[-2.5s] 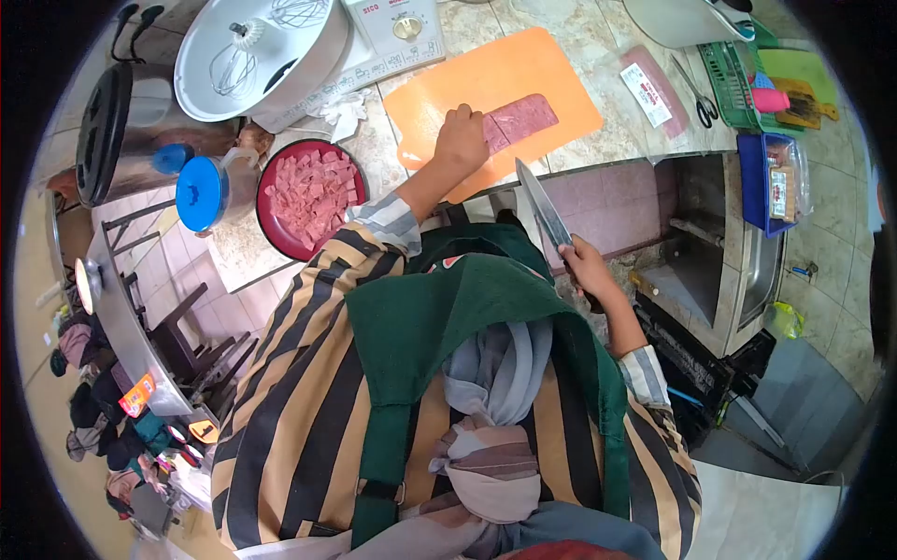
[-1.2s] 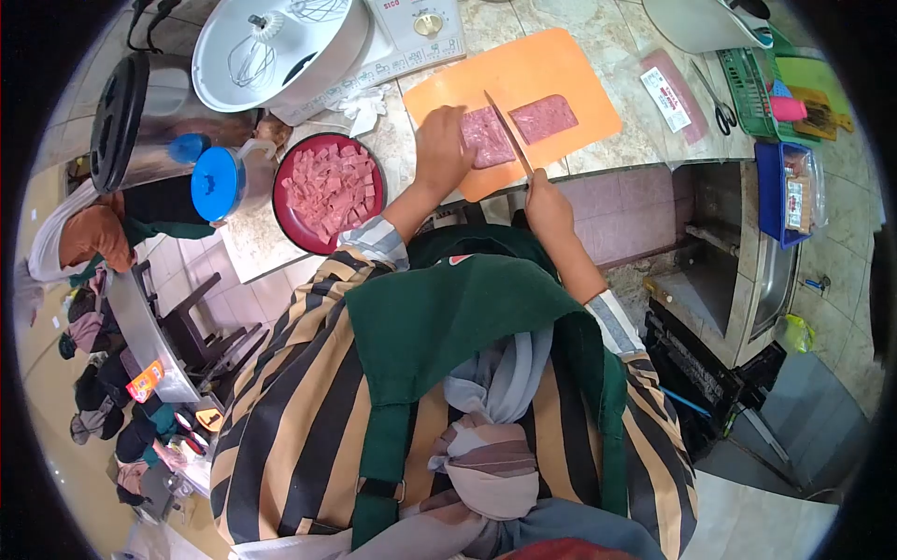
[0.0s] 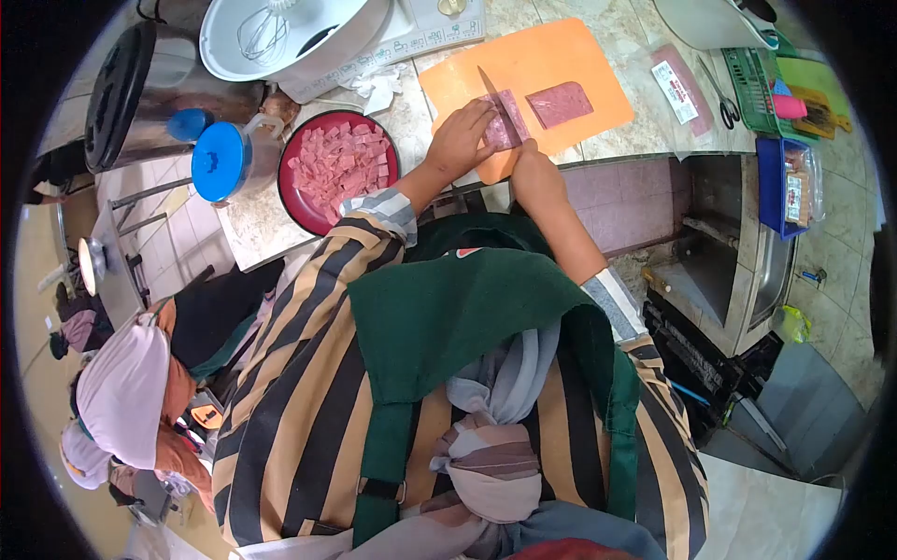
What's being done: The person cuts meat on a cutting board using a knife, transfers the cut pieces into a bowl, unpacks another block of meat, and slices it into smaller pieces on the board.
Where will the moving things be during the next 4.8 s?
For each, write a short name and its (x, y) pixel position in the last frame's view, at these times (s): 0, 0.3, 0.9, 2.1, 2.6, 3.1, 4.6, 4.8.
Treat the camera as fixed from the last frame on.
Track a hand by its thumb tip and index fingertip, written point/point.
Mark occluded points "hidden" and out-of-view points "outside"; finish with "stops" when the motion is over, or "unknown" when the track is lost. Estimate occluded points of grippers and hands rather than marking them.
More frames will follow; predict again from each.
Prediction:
kitchen knife with black handle: (507, 123) (500, 113) (503, 119) (505, 132) (499, 127) (497, 124) (504, 152) (529, 149)
right hand: (523, 155)/(527, 155) (516, 150)/(521, 150) (517, 154)/(522, 152) (514, 157)/(525, 161) (509, 158)/(519, 159) (506, 155)/(514, 159) (512, 186)/(522, 188) (536, 183)/(545, 185)

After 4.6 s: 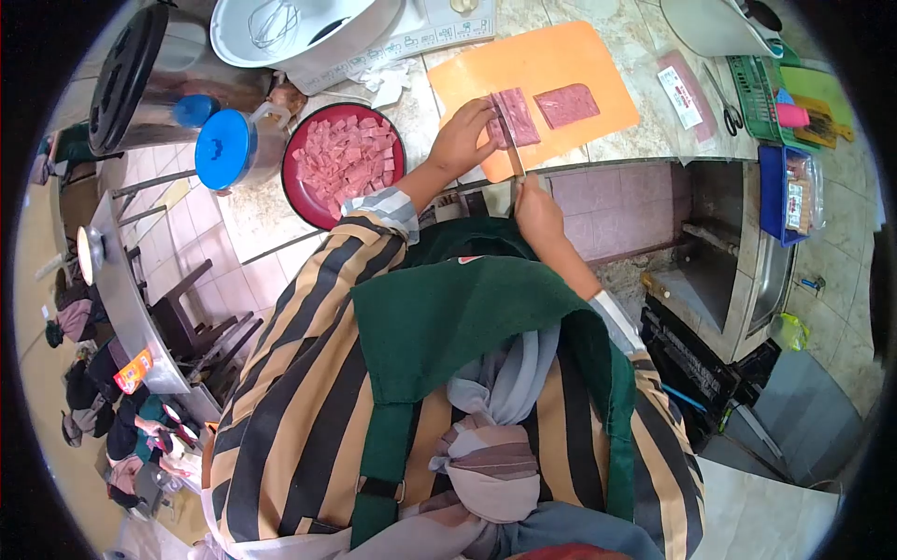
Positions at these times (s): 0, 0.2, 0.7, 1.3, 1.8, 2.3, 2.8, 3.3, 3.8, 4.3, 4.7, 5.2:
kitchen knife with black handle: (512, 151) (537, 148) (540, 132) (529, 123) (526, 123) (527, 136) (531, 151) (535, 163) (613, 202) (614, 149) (640, 103) (614, 105)
pink rectangular piece of meat: (566, 105) (566, 105) (566, 105) (566, 105) (566, 105) (566, 105) (566, 105) (566, 105) (573, 106) (561, 103) (581, 102) (584, 95)
left hand: (497, 139)/(495, 114) (498, 141)/(495, 117) (514, 133)/(516, 104) (514, 133)/(515, 104) (517, 135)/(515, 106) (516, 136)/(516, 107) (514, 136)/(516, 108) (513, 137)/(516, 109) (563, 113)/(567, 88) (562, 108)/(562, 78) (589, 107)/(575, 96) (585, 104)/(570, 77)
right hand: (519, 185)/(528, 187) (543, 182)/(551, 185) (545, 162)/(554, 167) (537, 149)/(546, 158) (537, 153)/(542, 153) (532, 169)/(540, 171) (537, 186)/(543, 187) (541, 195)/(549, 196) (617, 225)/(614, 231) (623, 166)/(615, 167) (654, 130)/(657, 133) (628, 132)/(633, 134)

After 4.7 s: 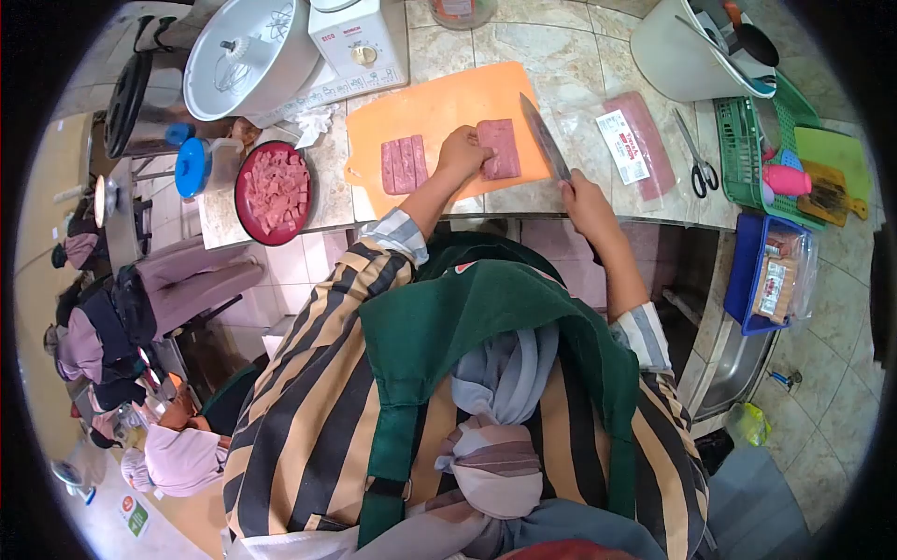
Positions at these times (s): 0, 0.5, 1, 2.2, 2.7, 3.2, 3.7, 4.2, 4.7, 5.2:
kitchen knife with black handle: (551, 151) (525, 153) (514, 147) (501, 145) (501, 144) (500, 144) (502, 153) (502, 153) (506, 159) (517, 177)
left hand: (496, 154)/(486, 142) (482, 151)/(471, 123) (490, 163)/(489, 132) (490, 161)/(486, 130) (490, 162)/(486, 129) (490, 161)/(487, 128) (491, 161)/(487, 128) (491, 163)/(487, 129) (493, 164)/(488, 131) (486, 161)/(479, 132)
right hand: (561, 183)/(570, 185) (535, 183)/(545, 185) (525, 176)/(536, 179) (512, 171)/(525, 174) (514, 172)/(525, 174) (511, 174)/(521, 174) (513, 186)/(520, 185) (509, 184)/(521, 182) (513, 190)/(524, 189) (526, 210)/(537, 209)

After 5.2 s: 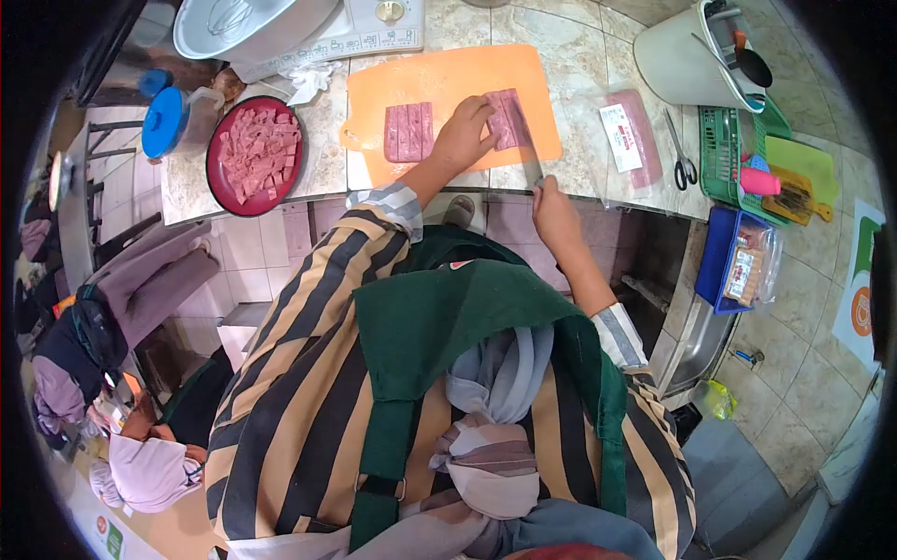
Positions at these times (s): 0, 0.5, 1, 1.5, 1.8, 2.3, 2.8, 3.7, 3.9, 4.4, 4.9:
kitchen knife with black handle: (528, 154) (506, 123) (497, 112) (502, 121) (504, 127) (502, 122) (532, 149) (524, 117) (526, 117) (520, 112) (519, 121)
left hand: (497, 135)/(494, 107) (496, 137)/(492, 106) (498, 137)/(494, 106) (497, 137)/(493, 106) (496, 138)/(493, 106) (498, 138)/(494, 106) (498, 135)/(494, 104) (512, 130)/(513, 101) stops
right hand: (536, 187)/(545, 187) (516, 152)/(526, 155) (511, 142)/(516, 142) (510, 154)/(518, 154) (509, 161)/(518, 163) (509, 155)/(516, 152) (541, 185)/(549, 184) (536, 144)/(544, 148) (539, 145)/(546, 149) (532, 142)/(536, 142) (531, 147)/(532, 153)

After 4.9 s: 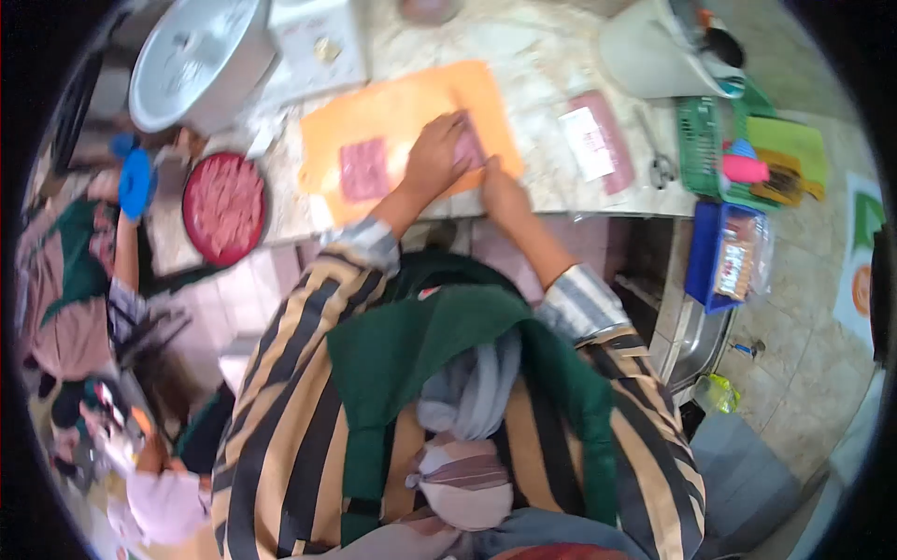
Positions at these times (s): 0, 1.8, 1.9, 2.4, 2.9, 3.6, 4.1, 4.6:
kitchen knife with black handle: (474, 143) (509, 158) (521, 147) (523, 92) (487, 126) (477, 117) (502, 99) (507, 95)
left hand: (468, 157)/(466, 123) (455, 155)/(454, 136) (432, 171)/(420, 148) (378, 213)/(325, 193) (380, 201)/(319, 182) (484, 150)/(448, 128) (484, 136)/(443, 120) (489, 135)/(446, 120)
right hand: (488, 169)/(492, 174) (516, 185)/(522, 177) (531, 172)/(536, 169) (534, 117)/(535, 118) (502, 153)/(501, 146) (496, 145)/(493, 135) (526, 114)/(515, 109) (524, 95)/(508, 92)

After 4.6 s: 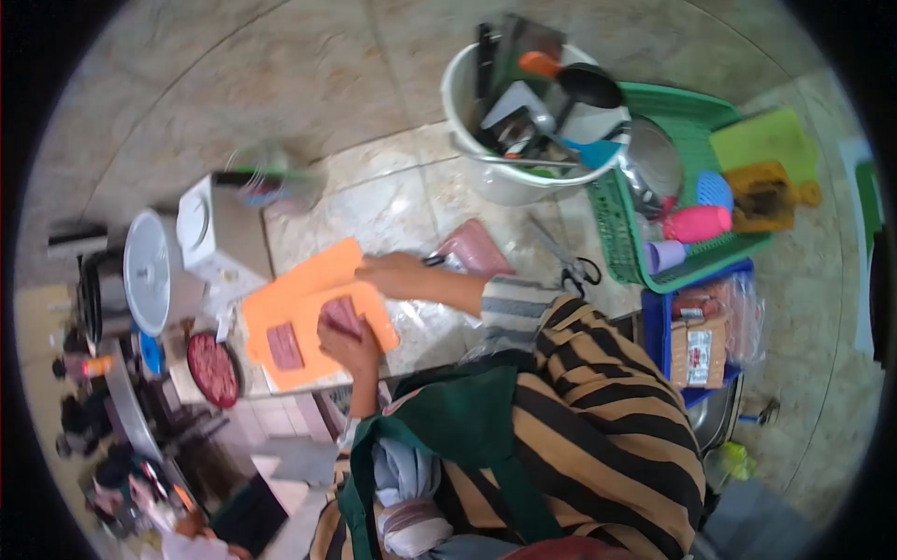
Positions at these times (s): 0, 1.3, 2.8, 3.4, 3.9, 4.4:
kitchen knife with black handle: (356, 281) (345, 285) (339, 290) (340, 297) stops
left hand: (362, 315)/(321, 313) (373, 334)/(316, 335) (347, 312)/(318, 316) stops

